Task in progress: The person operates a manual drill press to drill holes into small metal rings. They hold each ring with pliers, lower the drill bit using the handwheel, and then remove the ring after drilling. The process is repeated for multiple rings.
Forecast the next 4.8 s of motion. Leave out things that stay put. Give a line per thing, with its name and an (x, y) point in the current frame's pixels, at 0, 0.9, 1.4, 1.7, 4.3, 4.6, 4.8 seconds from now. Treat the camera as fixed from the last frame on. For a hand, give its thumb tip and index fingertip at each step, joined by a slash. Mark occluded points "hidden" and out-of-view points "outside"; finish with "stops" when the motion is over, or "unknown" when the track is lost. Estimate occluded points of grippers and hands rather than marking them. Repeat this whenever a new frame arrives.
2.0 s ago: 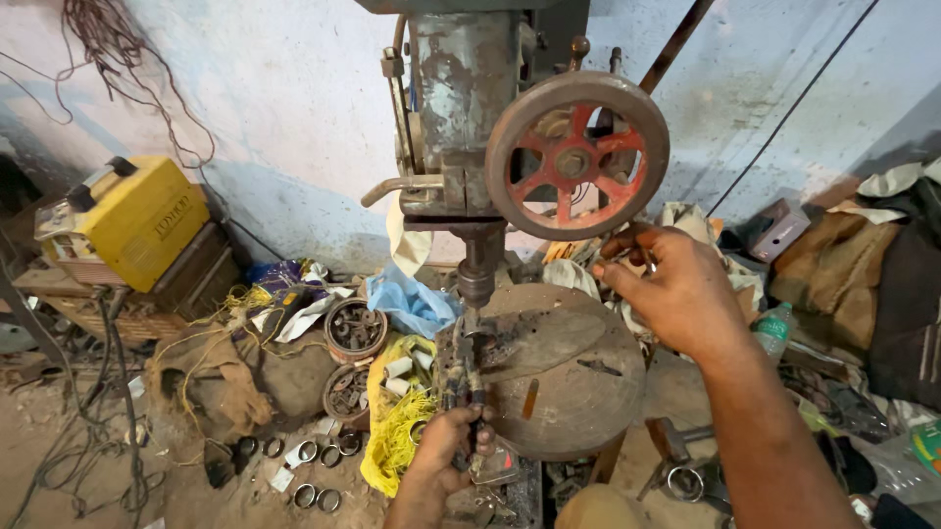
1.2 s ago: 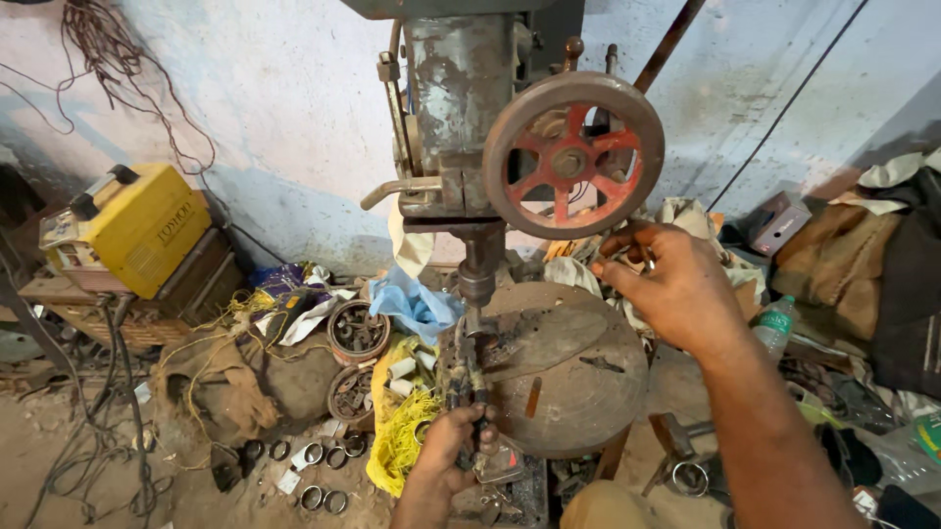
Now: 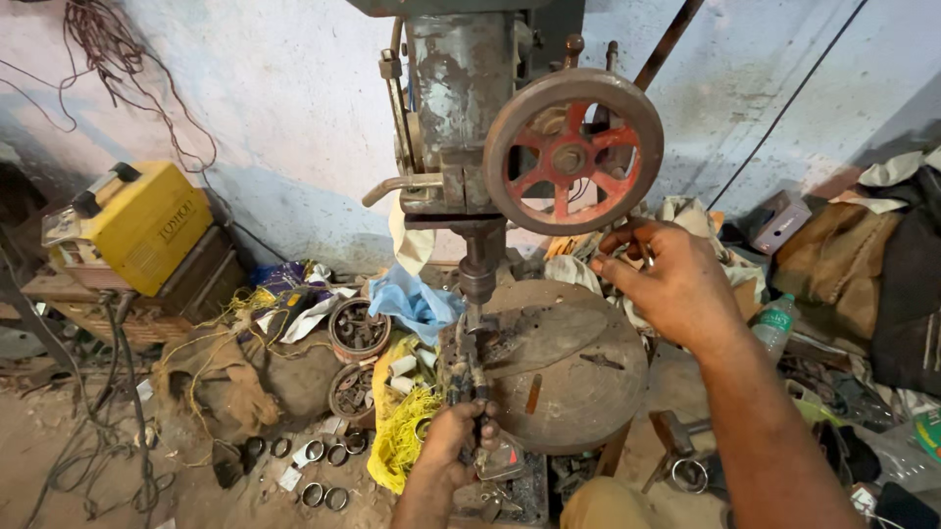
metal locking pliers: (468, 381) (468, 376) (468, 380) (469, 376) (506, 384) stops
spoked drill press feed lever: (638, 245) (637, 246) (619, 240) (644, 251) hidden (712, 71) (715, 70)
left hand: (480, 404)/(488, 407) (481, 398)/(486, 399) (483, 399)/(489, 400) (486, 396)/(491, 398) (527, 396)/(532, 397) stops
right hand: (600, 265)/(612, 252) (599, 271)/(611, 257) (579, 277)/(589, 269) (612, 280)/(633, 253) unknown

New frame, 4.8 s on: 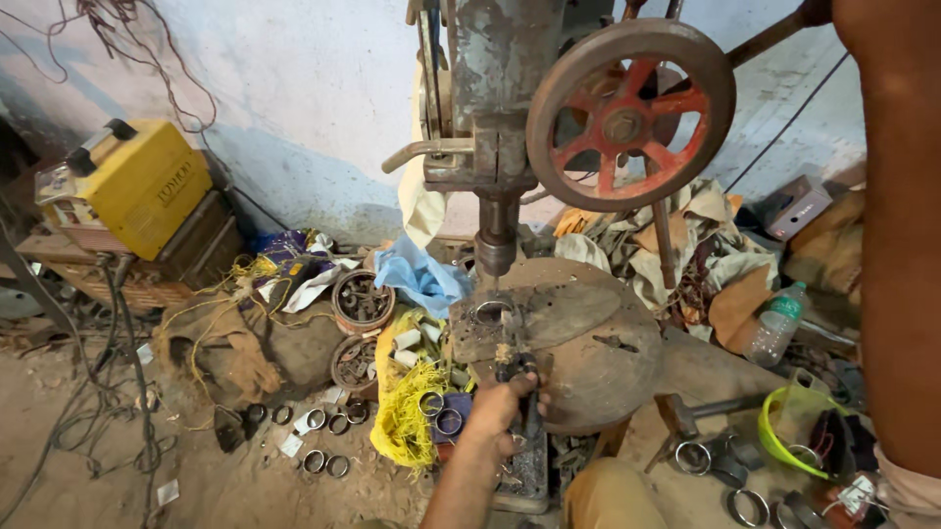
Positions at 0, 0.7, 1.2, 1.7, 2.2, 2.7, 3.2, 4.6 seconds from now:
spoked drill press feed lever: (767, 38) (756, 67) (754, 69) (756, 74) (739, 136) (743, 127) (695, 211) (694, 211)
right hand: outside/(807, 9) outside/(806, 26) outside/(806, 28) outside/(807, 38) (793, 54)/(795, 99) (783, 50)/(790, 97) (747, 249)/(724, 281) (750, 247)/(721, 280)

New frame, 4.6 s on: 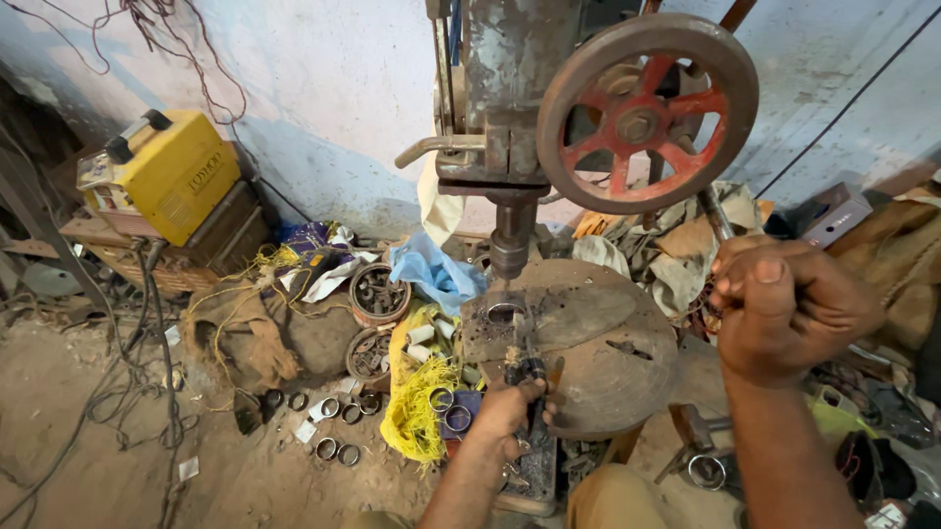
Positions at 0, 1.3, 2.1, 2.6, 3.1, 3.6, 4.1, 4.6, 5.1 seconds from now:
left hand: (543, 382)/(545, 382) (542, 381)/(545, 386) (537, 376)/(540, 390) (530, 375)/(535, 387) stops
right hand: (775, 258)/(742, 290) (776, 266)/(740, 293) (747, 280)/(716, 294) (731, 273)/(713, 289) (702, 275)/(692, 253) (689, 281)/(706, 313) (694, 291)/(701, 318) stops

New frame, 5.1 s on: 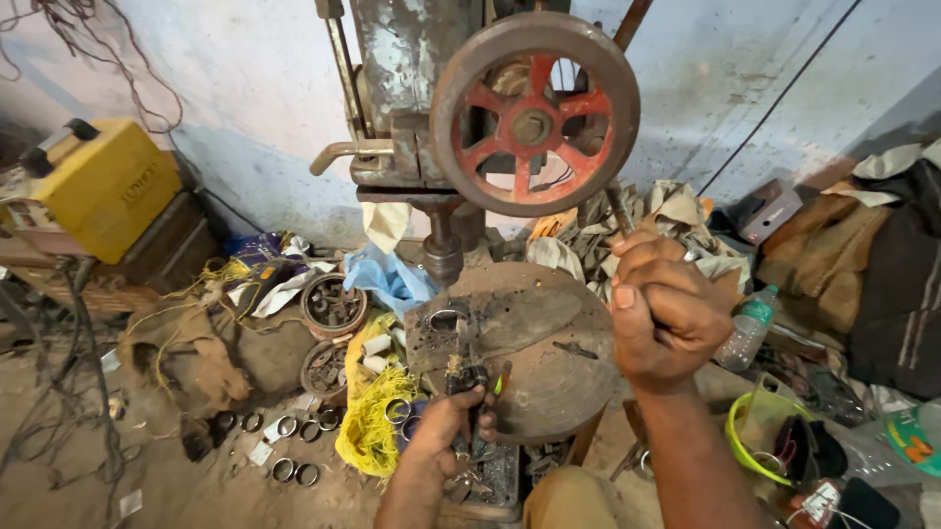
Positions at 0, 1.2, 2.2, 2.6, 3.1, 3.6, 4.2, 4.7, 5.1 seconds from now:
right hand: (619, 286)/(625, 311) (631, 283)/(637, 308) (628, 295)/(627, 312) (628, 297)/(629, 313) (628, 285)/(631, 311) (630, 283)/(631, 310) (624, 264)/(645, 288) (577, 297)/(633, 312) (557, 308)/(576, 301)

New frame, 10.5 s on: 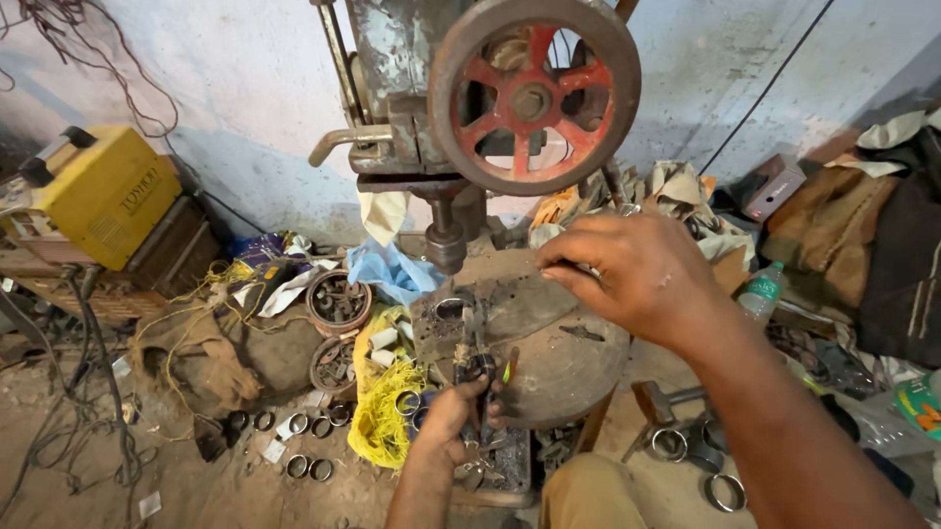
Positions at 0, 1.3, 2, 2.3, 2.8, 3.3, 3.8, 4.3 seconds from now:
right hand: (550, 280)/(549, 261) (557, 252)/(572, 228) (564, 251)/(579, 227) stops

